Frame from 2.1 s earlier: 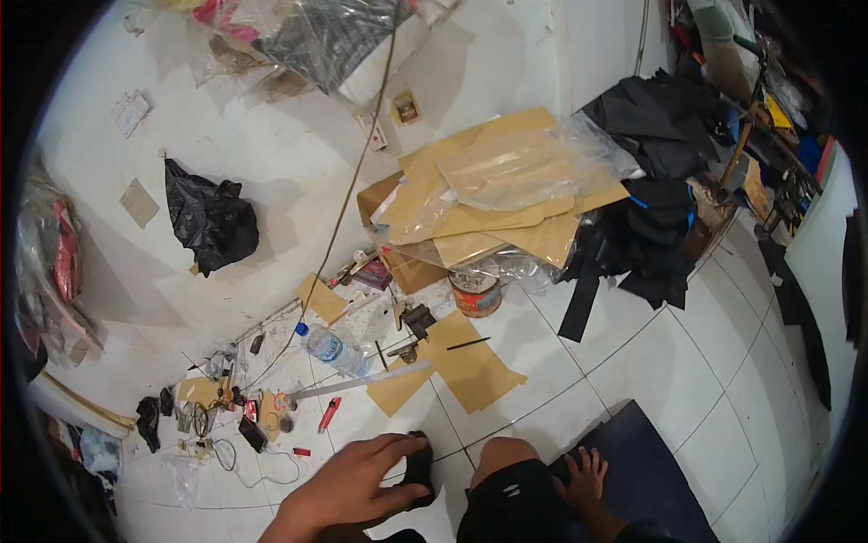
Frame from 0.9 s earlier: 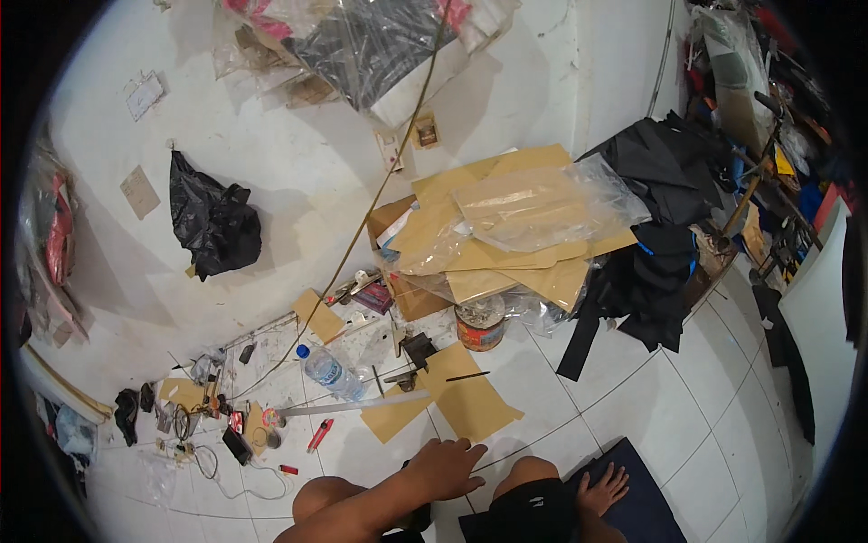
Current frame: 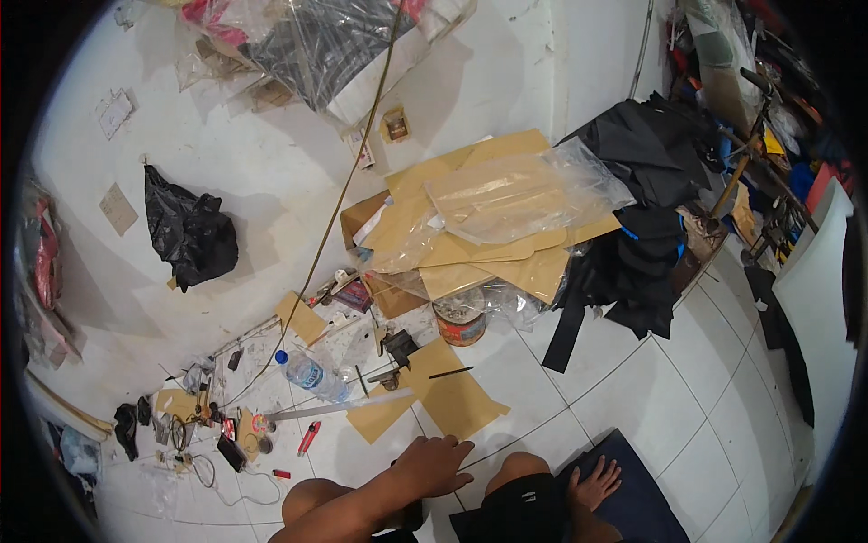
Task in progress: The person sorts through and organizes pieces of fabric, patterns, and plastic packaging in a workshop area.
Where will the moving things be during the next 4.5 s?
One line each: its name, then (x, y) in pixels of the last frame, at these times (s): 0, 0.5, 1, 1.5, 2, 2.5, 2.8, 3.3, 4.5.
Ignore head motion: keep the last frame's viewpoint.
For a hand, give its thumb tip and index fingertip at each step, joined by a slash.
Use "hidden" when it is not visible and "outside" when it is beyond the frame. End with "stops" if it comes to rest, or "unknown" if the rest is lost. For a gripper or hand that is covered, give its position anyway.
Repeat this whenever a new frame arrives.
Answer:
large cloudy plastic bag with paper patterns: (515, 195) (515, 195) (515, 195) (515, 195) (538, 190) (524, 140) (532, 137) (543, 153) (530, 142)
bunch of long tan cardboard patterns: (461, 248) (461, 248) (461, 248) (461, 248) (461, 248) (461, 248) (525, 213) (504, 164) (508, 162)
clear plastic sleeve with long patterns: hidden hidden hidden hidden hidden (572, 163) (572, 163) (572, 163) (548, 168)
left hand: (469, 475)/(467, 443) (470, 478)/(467, 447) (469, 411)/(468, 386) (504, 265)/(495, 223) (506, 213)/(502, 207) (470, 142)/(471, 150) (469, 133)/(467, 141) (489, 177)/(478, 164) (464, 221)/(474, 175)

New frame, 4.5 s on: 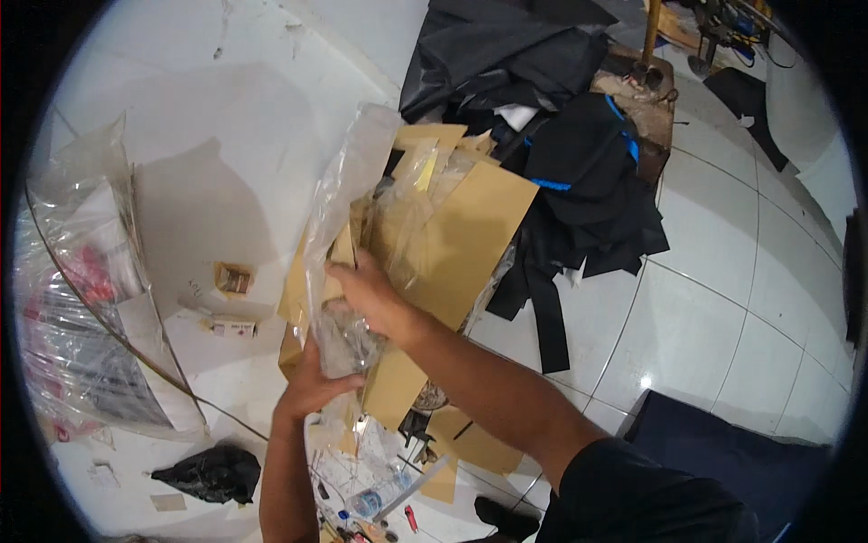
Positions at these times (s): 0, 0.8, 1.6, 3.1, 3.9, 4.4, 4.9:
large cloudy plastic bag with paper patterns: (342, 197) (293, 153) (306, 152) hidden hidden hidden hidden
bunch of long tan cardboard patterns: (339, 251) (289, 212) (299, 211) hidden hidden hidden hidden
clear plastic sleeve with long patterns: (373, 265) (302, 301) (309, 300) hidden hidden hidden hidden
large notched cardboard pattern: (448, 265) (414, 279) (415, 280) (267, 253) (248, 242) (256, 165) (233, 165)
clear plastic bag of small pattern pieces: (427, 170) (427, 170) (427, 170) (423, 247) (341, 215) (315, 218) (298, 233)
left hand: (352, 370)/(319, 309) (256, 279)/(248, 266) (267, 283)/(258, 268) (230, 286)/(222, 275) (225, 289)/(216, 282) (251, 287)/(245, 275) (243, 286)/(232, 274)
right hand: (328, 257)/(331, 257) (425, 347)/(448, 334) (424, 348)/(442, 336) (400, 309)/(414, 289) (312, 310)/(315, 272) (283, 313)/(286, 272) (265, 326)/(261, 289)

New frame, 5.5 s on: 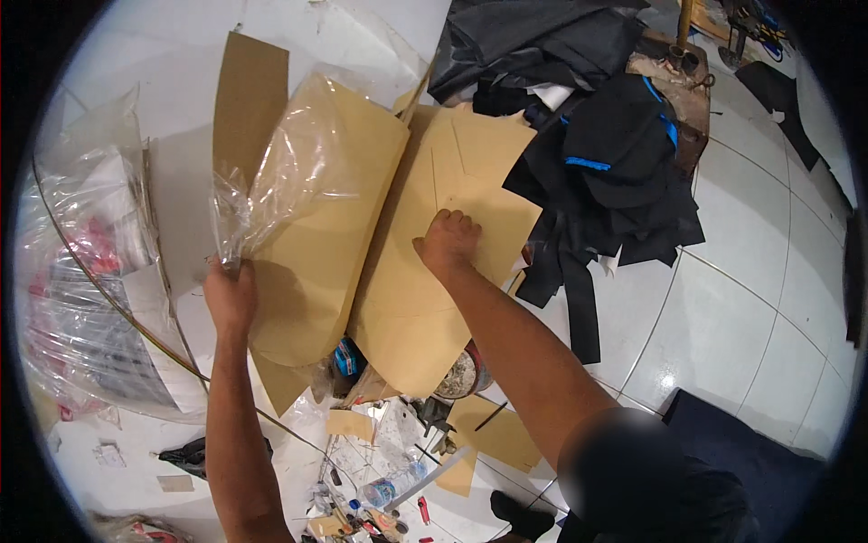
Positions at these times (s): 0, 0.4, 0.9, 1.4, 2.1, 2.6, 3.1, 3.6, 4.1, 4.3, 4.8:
large cloudy plastic bag with paper patterns: hidden hidden hidden hidden hidden (388, 238) (390, 271) (389, 282) stops
large notched cardboard pattern: (248, 129) (299, 117) (281, 119) (278, 115) (302, 144) (402, 149) (513, 168) (502, 227) stops
clear plastic bag of small pattern pieces: (319, 217) (361, 217) (347, 216) (339, 212) (360, 222) (459, 245) hidden hidden hidden hidden hidden
rectangular tan cardboard sheet: (481, 231) (488, 220) (474, 239) (473, 255) (492, 220) hidden hidden hidden hidden hidden hidden
left hand: (248, 255)/(236, 249) (282, 251)/(271, 239) (269, 250)/(256, 239) (266, 248)/(254, 236) (292, 247)/(274, 232) (416, 295)/(390, 269) (486, 314)/(432, 274) (524, 428)/(502, 395) outside outside outside
right hand: (426, 238)/(450, 217) (436, 229)/(446, 224) (528, 262)/(529, 260) (536, 329)/(530, 322) (450, 245)/(435, 240) (468, 245)/(463, 232) (479, 205)/(462, 203) (603, 325)/(602, 328) (661, 418)/(665, 392) (658, 414)/(661, 388) (641, 433)/(646, 406)

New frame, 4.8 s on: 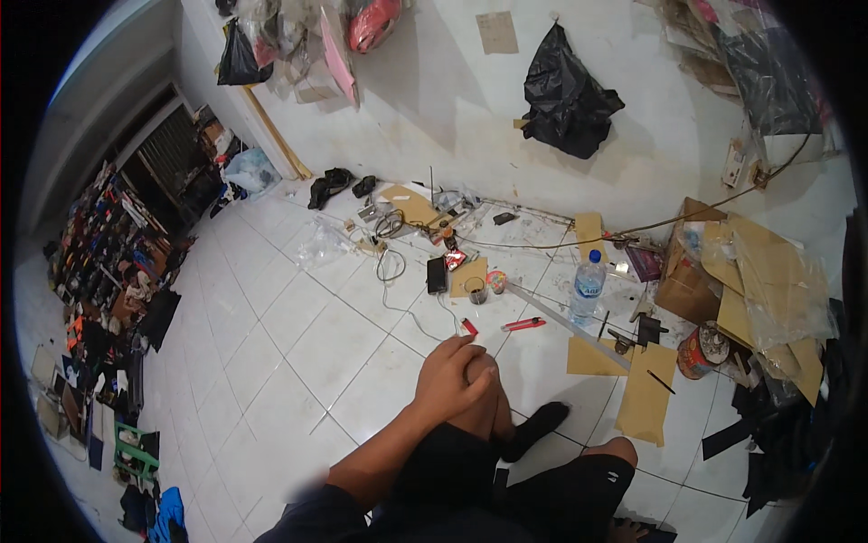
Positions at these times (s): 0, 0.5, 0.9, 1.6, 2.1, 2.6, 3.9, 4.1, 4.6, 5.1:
large cloudy plastic bag with paper patterns: (776, 288) (776, 288) (776, 288) (776, 288) (776, 288) (776, 288) (714, 517) (675, 519) stops
left hand: (502, 368)/(492, 345) (524, 358)/(516, 346) (581, 344)/(570, 338) (621, 402)/(623, 396) (626, 407)/(628, 397) (748, 392)/(757, 377) (672, 510)/(683, 513) (749, 444)/(762, 437) (757, 290)/(758, 276) (747, 257)/(746, 238)
right hand: (613, 525)/(631, 522) (620, 537)/(635, 529) outside outside outside outside (695, 532)/(698, 537) outside outside outside

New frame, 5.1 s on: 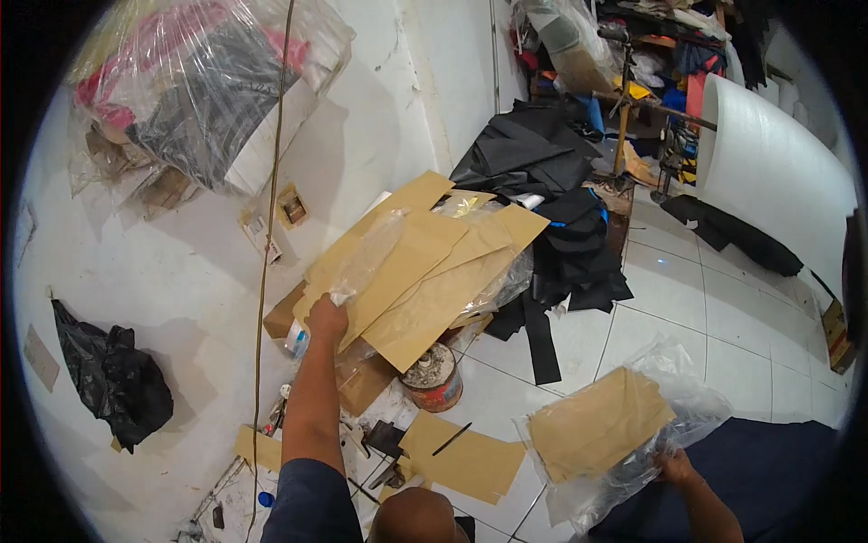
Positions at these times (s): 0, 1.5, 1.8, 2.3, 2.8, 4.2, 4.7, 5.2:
small clear plastic bag: (366, 258) (681, 413) (771, 326) (739, 360) stops
bunch of long tan cardboard patterns: (400, 258) (400, 258) (400, 258) (379, 255) (378, 261) (356, 224) (367, 218) (364, 226)
left hand: (341, 300)/(323, 289) (584, 364)/(585, 326) (381, 320)/(364, 288) (394, 321)/(374, 290) (381, 311)/(376, 296) (326, 258)/(335, 245) (341, 251)/(350, 237) (354, 264)/(364, 252)
right hand: (654, 449)/(655, 444) (691, 414)/(697, 399) (763, 370)/(792, 340) (688, 415)/(697, 388) (685, 442)/(693, 422) (650, 417)/(657, 405) (448, 318)/(466, 334) (455, 313)/(480, 314)

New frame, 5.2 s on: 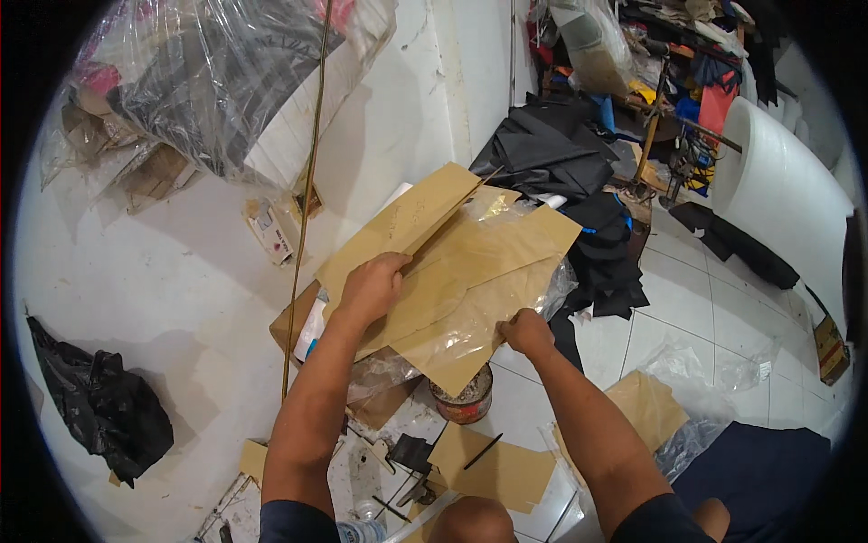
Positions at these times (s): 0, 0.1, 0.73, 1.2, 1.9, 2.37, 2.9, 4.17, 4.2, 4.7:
bunch of long tan cardboard patterns: (407, 228) (406, 229) (430, 231) (433, 170) (477, 219) (454, 195) (418, 162) (380, 263) (395, 260) (426, 210)
clear plastic sleeve with long patterns: (468, 292) (468, 292) (467, 258) (436, 211) (451, 230) (463, 182) (428, 139) (384, 336) (394, 333) (404, 246)
large notched cardboard pattern: (534, 240) (534, 240) (534, 240) (534, 240) (460, 234) (456, 218) (428, 202) (448, 302) (457, 299) (443, 225)
clear plastic bag of small pattern pieces: (556, 289) (556, 289) (556, 289) (556, 289) (556, 289) (556, 289) (476, 281) (473, 322) (473, 322) (454, 306)
left hand: (391, 270)/(401, 256) (392, 271)/(402, 257) (438, 297)/(416, 265) (379, 227)/(382, 210) (426, 251)/(416, 249) (405, 225)/(405, 218) (369, 203)/(367, 200) (406, 324)/(406, 311) (398, 315)/(399, 301) (393, 301)/(373, 301)
right hand: (493, 322)/(515, 323) (497, 319)/(519, 318) (493, 242)/(505, 235) (483, 290)/(502, 287) (450, 237)/(456, 242) (449, 258)/(461, 248) (507, 303)/(528, 303) (469, 265)/(464, 259) (471, 263)/(466, 257) (473, 205)/(470, 198)

